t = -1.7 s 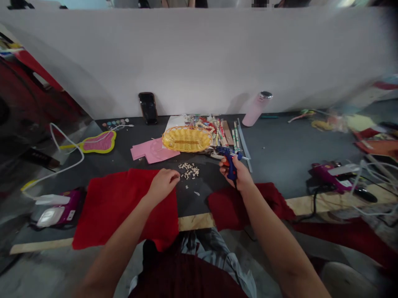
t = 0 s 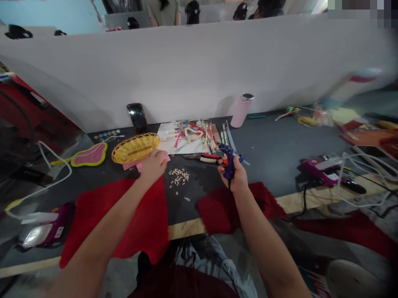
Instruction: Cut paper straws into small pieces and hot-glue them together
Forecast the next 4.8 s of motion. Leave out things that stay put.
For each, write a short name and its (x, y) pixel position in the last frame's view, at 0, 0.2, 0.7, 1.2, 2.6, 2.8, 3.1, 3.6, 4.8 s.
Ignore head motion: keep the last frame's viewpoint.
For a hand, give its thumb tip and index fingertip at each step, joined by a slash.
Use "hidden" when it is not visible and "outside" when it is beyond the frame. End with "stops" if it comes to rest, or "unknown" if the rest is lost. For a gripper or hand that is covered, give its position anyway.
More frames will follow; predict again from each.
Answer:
blue hot glue gun: (229, 156) (233, 156) (233, 154) (232, 154) (230, 169) (229, 172) (224, 171) stops
left hand: (166, 161)/(168, 154) (197, 162)/(197, 155) (177, 152)/(180, 151) (177, 145)/(179, 140) (172, 160)/(172, 154) unknown
right hand: (235, 155)/(229, 156) (239, 153)/(233, 156) (240, 154)/(233, 155) (239, 155)/(233, 155) (231, 164)/(227, 168) (229, 165)/(225, 170) (225, 166)/(222, 171) (230, 164)/(234, 171) (223, 143)/(222, 143)

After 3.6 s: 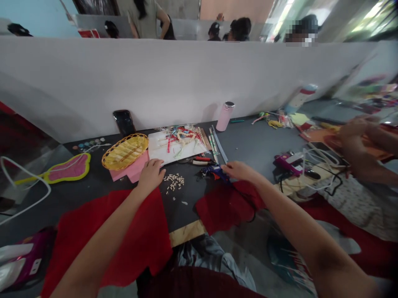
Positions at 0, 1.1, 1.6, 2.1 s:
white paper sheet: (177, 146) (178, 146) (178, 143) (185, 150)
left hand: (164, 169)/(164, 161) (183, 144)/(181, 142) (179, 136)/(181, 134) (168, 130)/(168, 130)
right hand: (221, 165)/(225, 171) (213, 146)/(212, 146) (201, 144)/(204, 145) (219, 141)/(219, 142)

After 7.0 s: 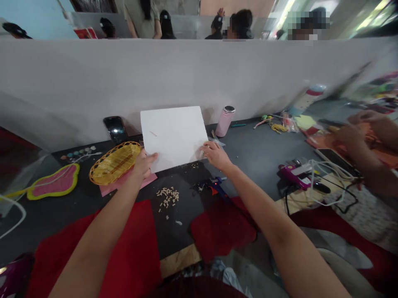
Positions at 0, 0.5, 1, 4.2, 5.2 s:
blue hot glue gun: (214, 185) (214, 185) (214, 185) (214, 160) (232, 147)
white paper sheet: (175, 137) (180, 150) (181, 153) stops
left hand: (159, 154)/(154, 149) (167, 161)/(163, 157) (163, 165)/(159, 161) unknown
right hand: (206, 154)/(201, 151) (234, 148)/(230, 144) (209, 152)/(207, 151) (216, 166)/(220, 163) (229, 157)/(237, 151)

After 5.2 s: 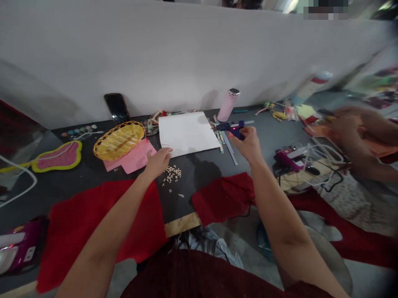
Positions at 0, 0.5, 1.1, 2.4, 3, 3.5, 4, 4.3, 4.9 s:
blue hot glue gun: (234, 128) (212, 140) (202, 144) (188, 155) (194, 148) (194, 149) (189, 153) (187, 156) (185, 157)
left hand: (168, 154)/(172, 151) (163, 173)/(165, 171) (167, 170)/(168, 171) (162, 162)/(163, 160) (163, 176)/(166, 176) (166, 176)/(167, 178) (161, 161)/(160, 159) (163, 163)/(163, 160) (164, 164)/(164, 161)
right hand: (231, 137)/(239, 132) (209, 145)/(208, 143) (200, 150)/(198, 149) (192, 156)/(188, 163) (197, 149)/(193, 154) (196, 149)/(192, 154) (192, 155)/(189, 164) (188, 159)/(185, 169) (187, 159)/(185, 168)

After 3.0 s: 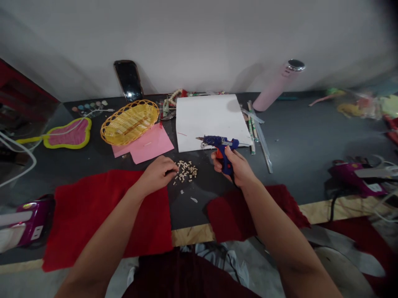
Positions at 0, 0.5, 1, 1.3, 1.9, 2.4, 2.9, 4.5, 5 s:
blue hot glue gun: (222, 146) (222, 147) (214, 153) (210, 156) (207, 156) (206, 156) (206, 156) (236, 141) (233, 144)
left hand: (175, 173)/(179, 174) (179, 174)/(179, 177) (175, 156)/(174, 151) (177, 159)/(177, 154) (179, 160)/(178, 155) (178, 160)/(178, 155) (178, 160)/(178, 155) (176, 157)/(176, 153) (178, 159)/(178, 155)
right hand: (225, 147)/(218, 152) (224, 147)/(216, 152) (218, 156)/(211, 166) (212, 159)/(204, 171) (210, 160)/(205, 169) (210, 160)/(208, 169) (209, 160)/(209, 170) (244, 139)/(238, 148) (199, 168)/(196, 168)

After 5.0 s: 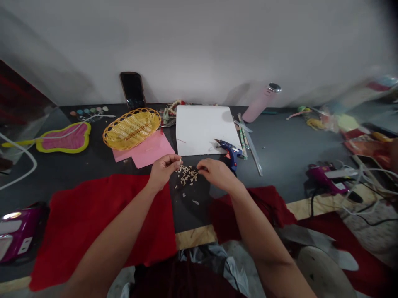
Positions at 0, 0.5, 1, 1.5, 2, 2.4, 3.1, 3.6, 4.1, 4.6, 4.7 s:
small paper straw piece: (181, 160) (188, 166) (189, 167) (189, 167) (189, 167) (189, 167) (189, 168) (188, 168) (184, 163) stops
small paper straw piece: hidden hidden (191, 167) (191, 166) (190, 167) (190, 167) (190, 167) (190, 167) (185, 163) stops
left hand: (182, 163)/(182, 159) (187, 168)/(188, 165) (187, 169)/(190, 166) (187, 169)/(190, 167) (187, 169)/(189, 167) (187, 169)/(189, 167) (187, 169)/(190, 168) (187, 169)/(189, 168) (184, 165)/(183, 163) stops
right hand: (201, 171)/(197, 172) (200, 171)/(198, 173) (193, 165)/(193, 169) (192, 165)/(192, 170) (192, 165)/(190, 167) (192, 166)/(190, 169) (191, 167)/(191, 171) (191, 168)/(190, 171) (204, 164)/(201, 163) (219, 156)/(216, 154) (231, 151)/(228, 151)

